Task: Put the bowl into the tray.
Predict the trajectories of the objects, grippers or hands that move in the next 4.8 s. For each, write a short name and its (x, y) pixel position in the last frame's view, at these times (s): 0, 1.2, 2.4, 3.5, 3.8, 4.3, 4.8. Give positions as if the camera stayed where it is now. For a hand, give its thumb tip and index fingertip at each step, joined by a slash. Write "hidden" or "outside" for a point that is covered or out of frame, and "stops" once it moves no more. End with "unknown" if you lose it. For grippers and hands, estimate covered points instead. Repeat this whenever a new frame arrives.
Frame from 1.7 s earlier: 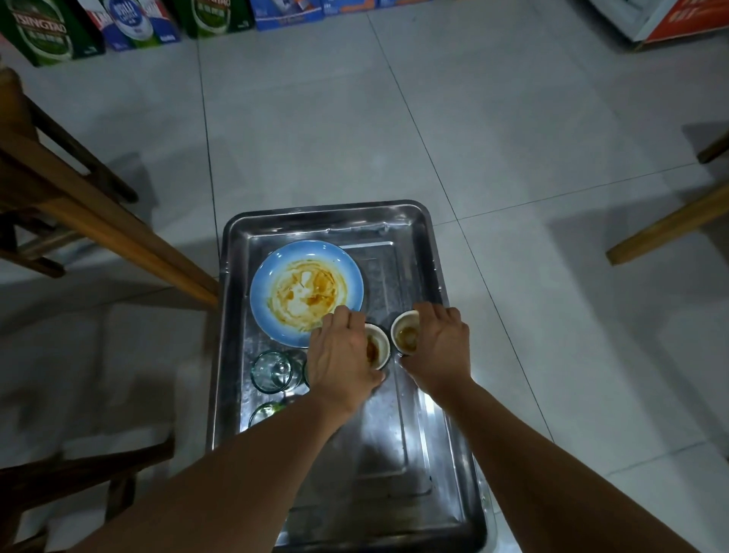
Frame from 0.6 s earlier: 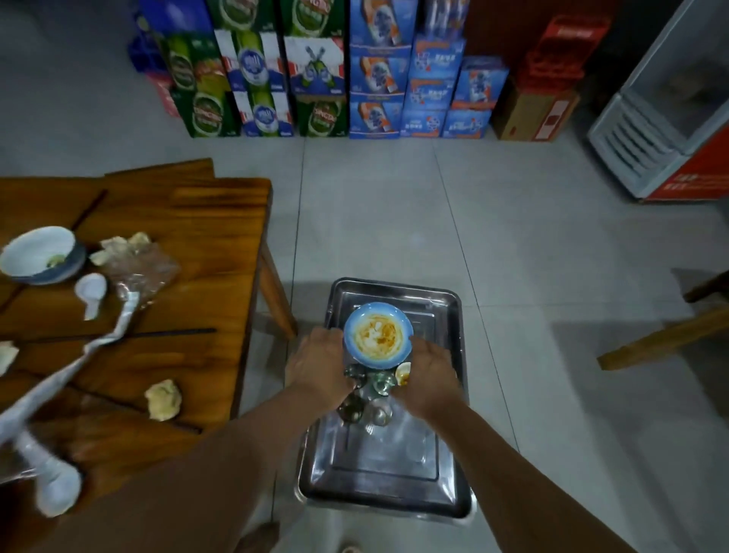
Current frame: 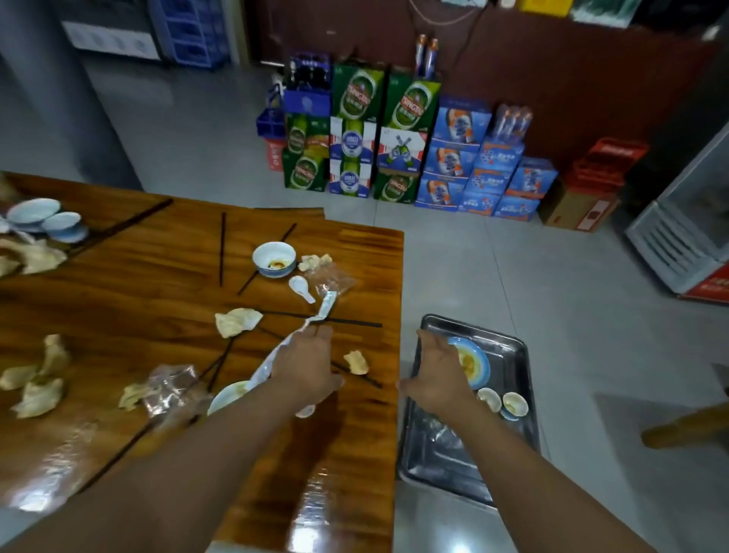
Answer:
small ceramic cup with amber sauce spot: (65, 227) (65, 227) outside outside (48, 227) (87, 228) (59, 221)
small ceramic cup with dark sauce streak: hidden (74, 228) (74, 228) (74, 228) (74, 228) (76, 227) (36, 220)
left hand: (347, 371)/(331, 322) outside outside outside (30, 232)/(39, 205) (76, 234)/(81, 208) (33, 234)/(42, 205)
right hand: (392, 380)/(410, 331) outside outside outside/(13, 226) (39, 244)/(78, 220) (80, 245)/(114, 222) (47, 237)/(88, 214)

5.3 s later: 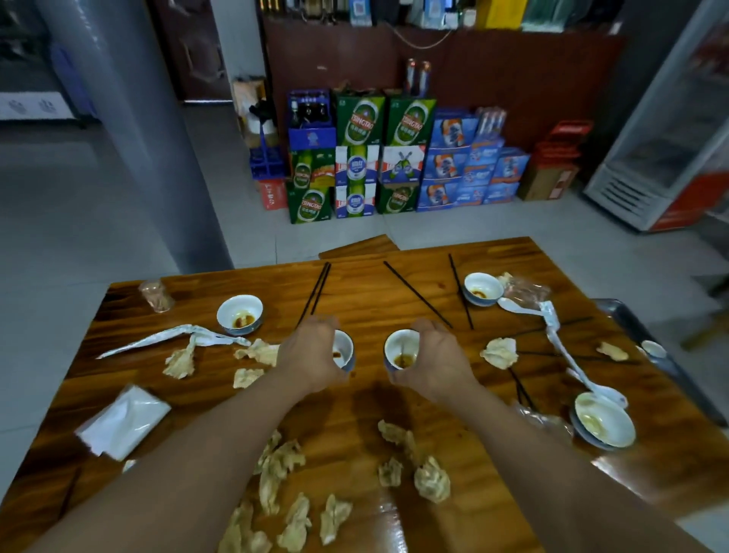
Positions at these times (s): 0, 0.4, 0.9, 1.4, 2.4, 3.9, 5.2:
small ceramic cup with amber sauce spot: (403, 351) (522, 380) outside outside outside (673, 373) hidden
small ceramic cup with dark sauce streak: (336, 351) (436, 363) (650, 390) outside outside (662, 375) hidden
left hand: (349, 375)/(336, 330) (447, 393)/(438, 338) (666, 426)/(640, 366) outside outside (672, 388)/(656, 367) (710, 341)/(688, 322)
right hand: (386, 372)/(410, 324) (499, 400)/(529, 350) outside outside outside (674, 390)/(667, 366) (727, 340)/(710, 311)

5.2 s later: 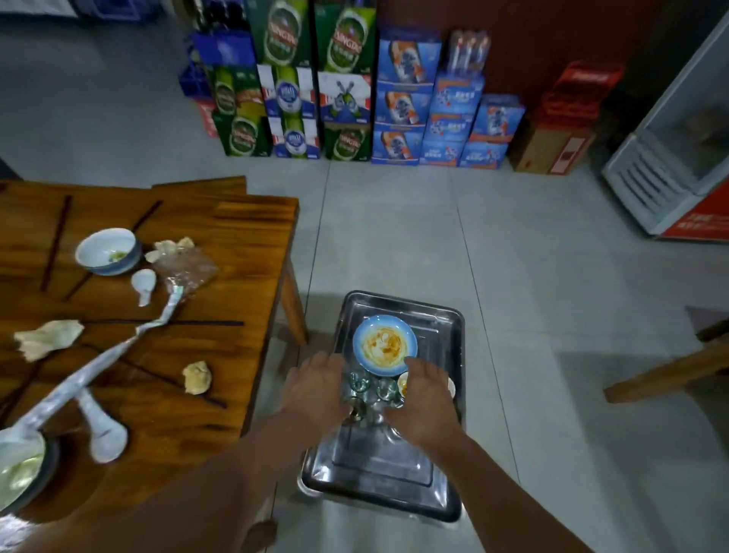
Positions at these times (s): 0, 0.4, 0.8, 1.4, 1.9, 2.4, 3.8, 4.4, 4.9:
blue and white bowl with yellow smears: (16, 471) (16, 471) (16, 471) (21, 468) (50, 463) outside (47, 321) (48, 297) (83, 250)
white ceramic soup spoon: (102, 430) (102, 430) (102, 430) (102, 430) (103, 433) (93, 434) (34, 309) (34, 285) (64, 241)
white ceramic soup spoon: (144, 285) (144, 285) (144, 285) (144, 285) (144, 285) (144, 285) (144, 284) (86, 253) (84, 241)
long white chopstick wrapper: (105, 359) (105, 359) (105, 359) (105, 359) (103, 365) (128, 363) stops
left hand: (348, 397)/(346, 360) (228, 400)/(219, 347) outside outside (17, 512)/outside outside (14, 344)/(9, 268) (10, 317)/(13, 244) (48, 269)/(48, 206)
right hand: (380, 403)/(404, 352) (264, 405)/(296, 343) (50, 458)/(105, 364) (23, 467)/(68, 391) (66, 414)/(96, 383) (77, 390)/(75, 406) (118, 294)/(160, 293) (96, 232)/(90, 233) (77, 205)/(103, 211)

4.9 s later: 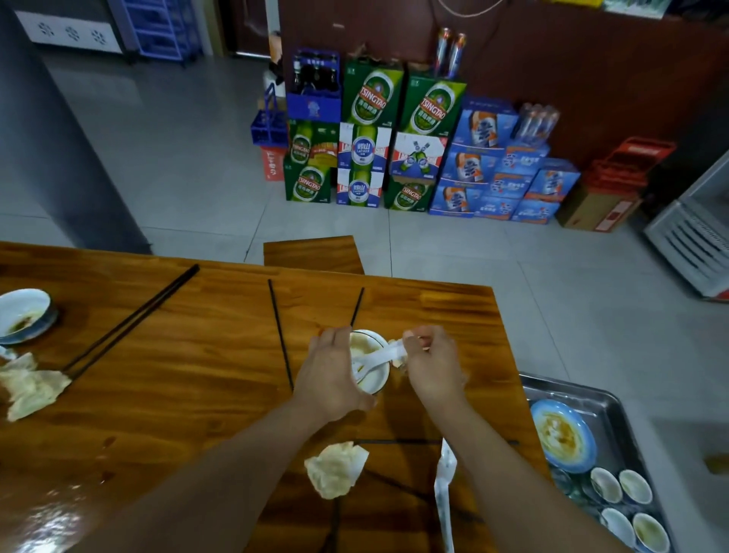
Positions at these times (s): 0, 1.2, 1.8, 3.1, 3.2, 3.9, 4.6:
blue and white bowl with yellow smears: (360, 361) (365, 347) (393, 381) outside outside (687, 450) (609, 429)
blue and white bowl with brown sauce: (376, 339) (364, 363) (391, 399) outside outside (683, 463) hidden
white ceramic soup spoon: (371, 361) (372, 346) (403, 381) outside outside (705, 451) (621, 428)
white ceramic soup spoon: (379, 357) (375, 342) (407, 378) outside outside (711, 449) (625, 427)
left hand: (380, 399)/(352, 322) (334, 333)/(335, 331) (360, 367)/(357, 359) outside outside (678, 450)/(668, 438) (604, 422)/(594, 415)
right hand: (409, 331)/(414, 331) (376, 355)/(381, 343) (420, 391)/(414, 368) outside outside (722, 462)/(704, 454) (631, 436)/(619, 426)

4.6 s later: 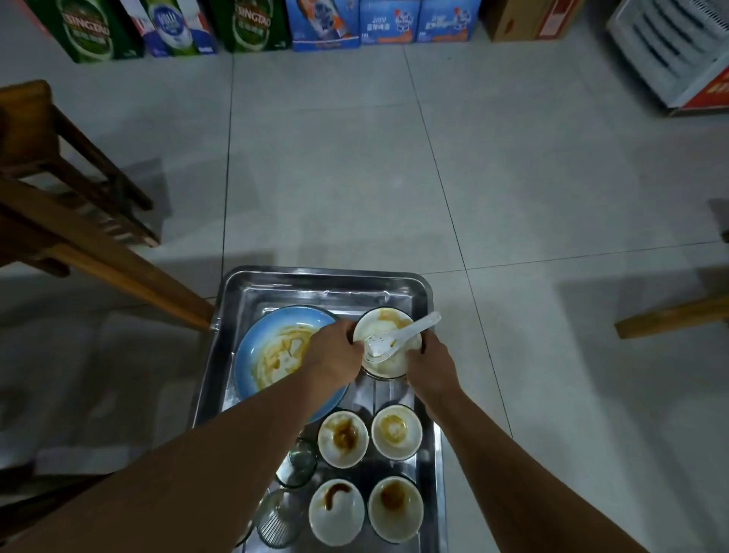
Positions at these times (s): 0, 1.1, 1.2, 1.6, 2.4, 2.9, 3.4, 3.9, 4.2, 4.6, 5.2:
blue and white bowl with yellow smears: (386, 341) (388, 356) (388, 361) (390, 364) (389, 376) (389, 376) (389, 376) (389, 376) hidden hidden hidden
white ceramic soup spoon: (396, 340) (399, 358) (398, 363) (401, 365) (410, 375) (410, 375) (410, 375) (410, 375) hidden hidden hidden
white ceramic soup spoon: (400, 337) (402, 357) (402, 361) (404, 364) (414, 374) (414, 374) (414, 374) (414, 374) hidden hidden hidden
left hand: (359, 336)/(358, 325) (347, 360)/(347, 338) (346, 365)/(345, 340) (345, 375)/(344, 349) (161, 487)/(171, 417) unknown
right hand: (411, 350)/(407, 333) (398, 370)/(409, 358) (395, 369)/(407, 361) (391, 382)/(409, 368) (296, 491)/(340, 467) unknown

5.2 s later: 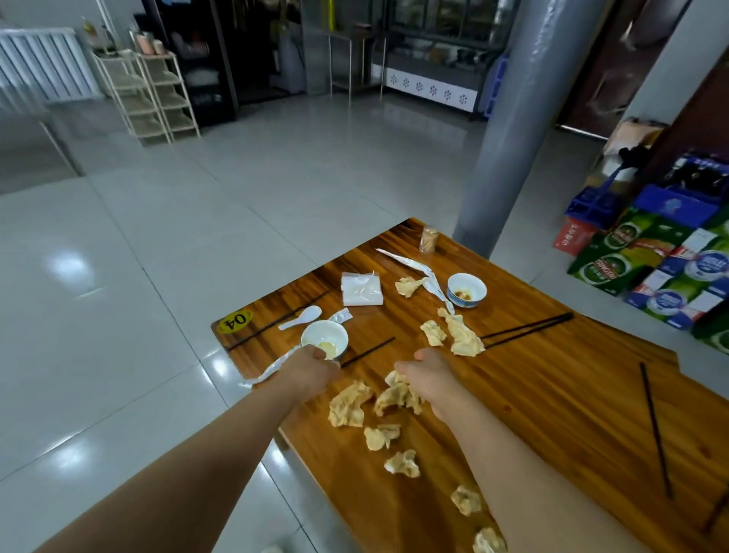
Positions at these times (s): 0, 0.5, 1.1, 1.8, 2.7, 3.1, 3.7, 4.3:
blue and white bowl with pale residue: (325, 341) (325, 341) (325, 341) (326, 341) (378, 303) (408, 286) (410, 278) (440, 281)
white ceramic soup spoon: (302, 317) (300, 313) (315, 316) (317, 347) (374, 307) (401, 289) (403, 281) (431, 279)
white ceramic soup spoon: hidden (430, 285) (430, 285) (430, 285) (430, 285) (432, 283) (447, 273) (450, 286)
left hand: (338, 363)/(328, 356) (286, 319)/(282, 317) (287, 309)/(289, 312) (308, 342)/(301, 334) (362, 298)/(361, 285) (395, 278)/(390, 273) (396, 271)/(392, 270) (427, 272)/(425, 271)
right hand: (400, 361)/(417, 349) (342, 333)/(345, 341) (354, 332)/(363, 344) (352, 339)/(363, 334) (402, 306)/(419, 309) (442, 291)/(442, 296) (469, 280)/(463, 281) (483, 273)/(486, 272)

